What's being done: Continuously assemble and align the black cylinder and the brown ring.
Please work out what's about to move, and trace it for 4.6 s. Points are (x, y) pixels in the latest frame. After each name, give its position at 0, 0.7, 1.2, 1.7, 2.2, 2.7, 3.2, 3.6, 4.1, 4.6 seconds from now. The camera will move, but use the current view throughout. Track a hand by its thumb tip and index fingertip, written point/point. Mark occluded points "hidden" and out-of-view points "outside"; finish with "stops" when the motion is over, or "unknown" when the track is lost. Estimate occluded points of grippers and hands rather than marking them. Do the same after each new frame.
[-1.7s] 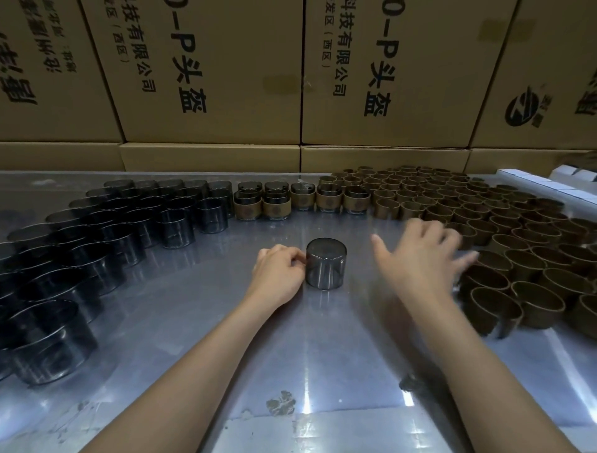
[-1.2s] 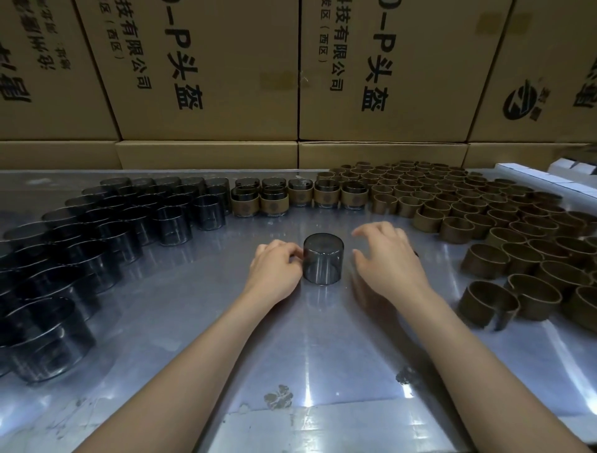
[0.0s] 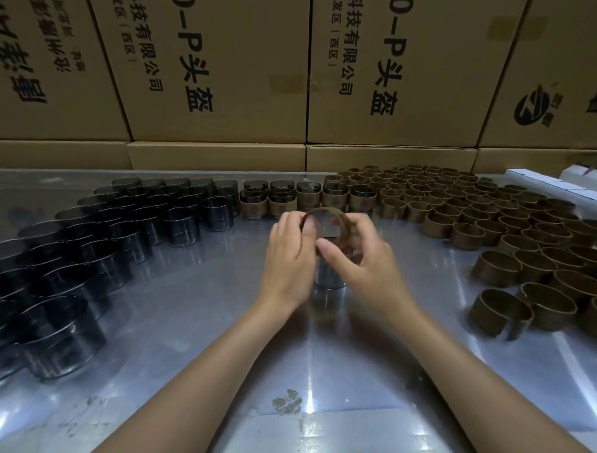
smoky black glass cylinder: (328, 269) (335, 267) (329, 260) (327, 257) (328, 247) (334, 234) (346, 240) (339, 260) (326, 259) (323, 219)
brown split ring: (327, 229) (337, 241) (332, 238) (328, 236) (330, 237) (335, 226) (346, 238) (337, 243) (325, 262) (324, 220)
left hand: (310, 218)/(318, 231) (326, 227)/(340, 225) (317, 228)/(325, 227) (310, 227)/(324, 230) (316, 228)/(310, 218) (323, 223)/(331, 235) (319, 240)/(344, 248) (303, 199)/(342, 243) (338, 263)/(330, 251) (329, 221)/(321, 211)
right hand: (317, 242)/(325, 226) (350, 228)/(334, 235) (332, 238)/(331, 224) (339, 232)/(327, 238) (345, 233)/(334, 224) (350, 227)/(324, 238) (387, 243)/(346, 238) (361, 211)/(317, 232) (332, 244)/(330, 249) (335, 236)/(337, 230)

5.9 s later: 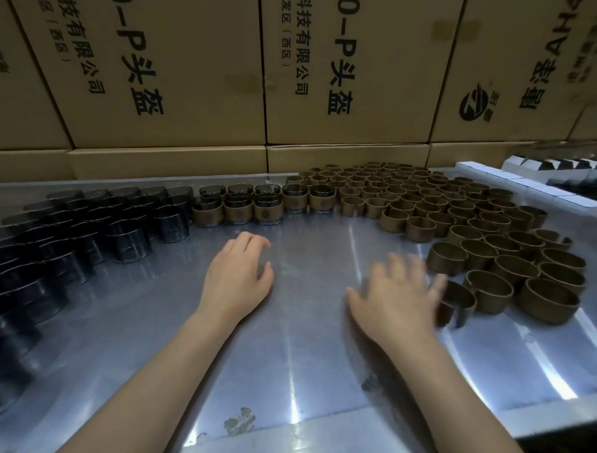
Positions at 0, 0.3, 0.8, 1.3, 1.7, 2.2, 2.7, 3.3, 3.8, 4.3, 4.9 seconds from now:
smoky black glass cylinder: (129, 242) (129, 242) (129, 242) (129, 242) (129, 242) (130, 232) (290, 245) (300, 256) stops
brown split ring: (455, 304) (465, 289) (409, 257) (403, 258) (405, 264) (405, 264) (405, 264) (405, 264) (406, 263) (350, 256) (300, 244)
brown split ring: (446, 259) (446, 259) (382, 234) stops
brown split ring: (488, 290) (499, 280) (411, 241) (404, 241) stops
left hand: (269, 260)/(268, 242) (268, 256)/(266, 239) (272, 257)/(272, 241) (264, 255)/(263, 240) (252, 253)/(244, 239) (169, 249)/(147, 234) (312, 250)/(320, 245) (269, 263)/(283, 257) (271, 260)/(279, 253) (269, 260)/(281, 253) (287, 227)/(302, 227)
right hand: (349, 281)/(373, 258) (430, 280)/(476, 253) (384, 254)/(411, 227) (390, 242)/(405, 228) (283, 265)/(293, 266) (290, 262)/(295, 260) (293, 270)/(292, 250) (276, 263)/(303, 237) (348, 233)/(368, 227) (342, 263)/(360, 236) (293, 260)/(297, 218)

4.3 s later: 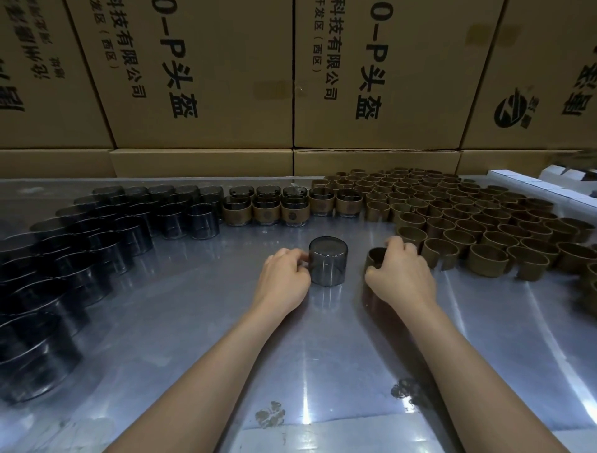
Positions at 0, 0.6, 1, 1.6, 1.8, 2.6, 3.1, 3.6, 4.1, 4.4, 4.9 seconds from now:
smoky black glass cylinder: (327, 261) (327, 261) (327, 262) (317, 254) (317, 252) (326, 245) (330, 246) (328, 274) (326, 242) (325, 222) (320, 207)
brown split ring: (379, 261) (332, 245) (327, 240) (318, 235) (319, 233) (329, 236) (329, 253) (327, 257) (323, 247) (324, 226) (319, 210)
left hand: (297, 260)/(309, 254) (319, 229)/(331, 229) (320, 233)/(334, 227) (301, 227)/(315, 230) (299, 225)/(315, 230) (313, 229)/(326, 245) (306, 250)/(333, 243) (310, 221)/(321, 256) (277, 229)/(289, 230) (237, 223)/(237, 213) (221, 222)/(214, 207)
right hand: (370, 267)/(389, 241) (322, 261)/(328, 220) (330, 241)/(335, 210) (331, 241)/(324, 235) (333, 239)/(328, 231) (343, 237)/(320, 243) (357, 249)/(326, 243) (332, 225)/(309, 245) (321, 251)/(333, 238) (318, 224)/(345, 216) (318, 217)/(338, 227)

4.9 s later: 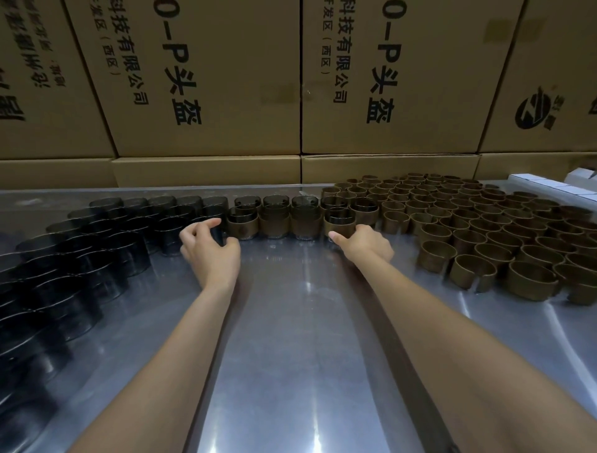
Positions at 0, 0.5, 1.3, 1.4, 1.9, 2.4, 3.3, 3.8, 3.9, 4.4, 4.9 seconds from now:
smoky black glass cylinder: (209, 233) (209, 233) (315, 270) (319, 272) (329, 273) (328, 275) (328, 275) (327, 278) (328, 276) (320, 272) (316, 267)
brown split ring: (436, 256) (436, 256) (436, 256) (436, 256) (436, 256) (438, 254) (364, 228) (326, 253) (328, 252) (322, 251) (318, 258)
left hand: (225, 237)/(218, 220) (219, 245)/(201, 212) (321, 272)/(324, 263) (321, 272)/(329, 261) (299, 277)/(304, 264) (305, 284)/(307, 270) (299, 275)/(306, 259) (324, 256)/(332, 252) (322, 256)/(330, 250) (306, 250)/(314, 254) (298, 249)/(310, 247)
right hand: (331, 230)/(353, 240) (341, 229)/(363, 232) (310, 301)/(318, 274) (313, 296)/(325, 277) (310, 270)/(335, 230) (405, 267)/(415, 253) (336, 236)/(356, 203) (325, 265)/(313, 227) (331, 259)/(319, 222) (333, 246)/(320, 250) (329, 254)/(326, 243)

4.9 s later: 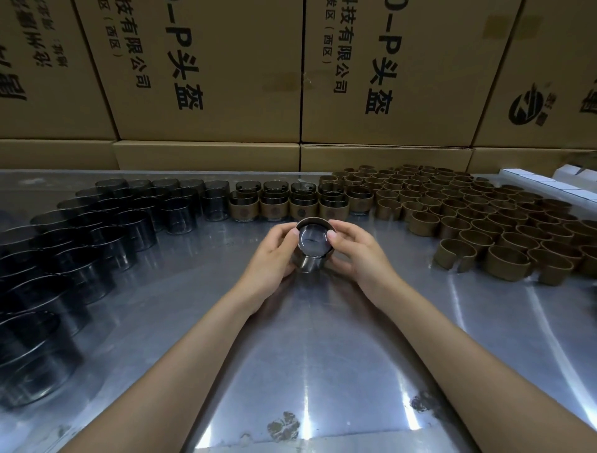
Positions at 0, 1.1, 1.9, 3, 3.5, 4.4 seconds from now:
smoky black glass cylinder: (312, 247) (332, 239) (326, 274) (337, 247) (373, 221) (364, 212)
brown split ring: (314, 236) (332, 244) (325, 253) (336, 252) (373, 226) (364, 215)
left hand: (297, 228)/(308, 227) (311, 227)/(334, 231) (298, 215)/(314, 255) (267, 209)/(288, 222) (197, 220)/(197, 206) (205, 233)/(190, 215)
right hand: (325, 234)/(322, 224) (365, 246)/(318, 236) (333, 208)/(322, 245) (321, 254)/(336, 230) (362, 227)/(395, 213) (361, 214)/(387, 219)

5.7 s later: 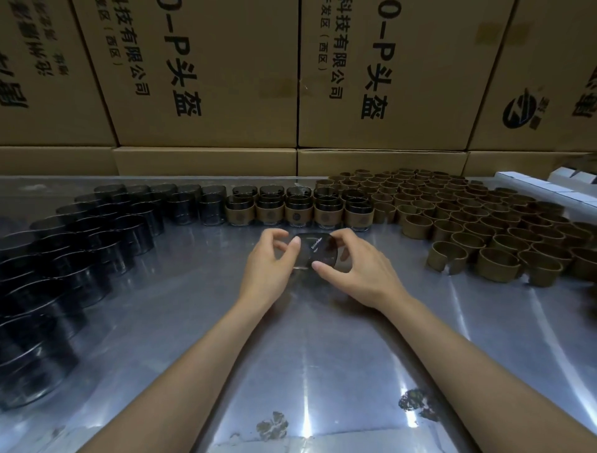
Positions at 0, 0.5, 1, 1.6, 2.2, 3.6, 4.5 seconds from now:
smoky black glass cylinder: (314, 252) (317, 261) (317, 263) (317, 263) (317, 263) (314, 257) (320, 241)
brown split ring: (448, 257) (448, 257) (407, 248) (356, 237) (319, 241) (315, 250) (319, 238)
left hand: (295, 236)/(290, 234) (288, 255)/(299, 247) (289, 254)/(299, 248) (290, 253)/(303, 248) (313, 242)/(317, 238) (297, 234)/(312, 242) (302, 215)/(323, 233)
right hand: (312, 262)/(325, 240) (343, 227)/(354, 224) (351, 249)/(369, 236) (342, 239)/(362, 215) (308, 251)/(312, 223) (330, 241)/(323, 225) (347, 239)/(318, 237)

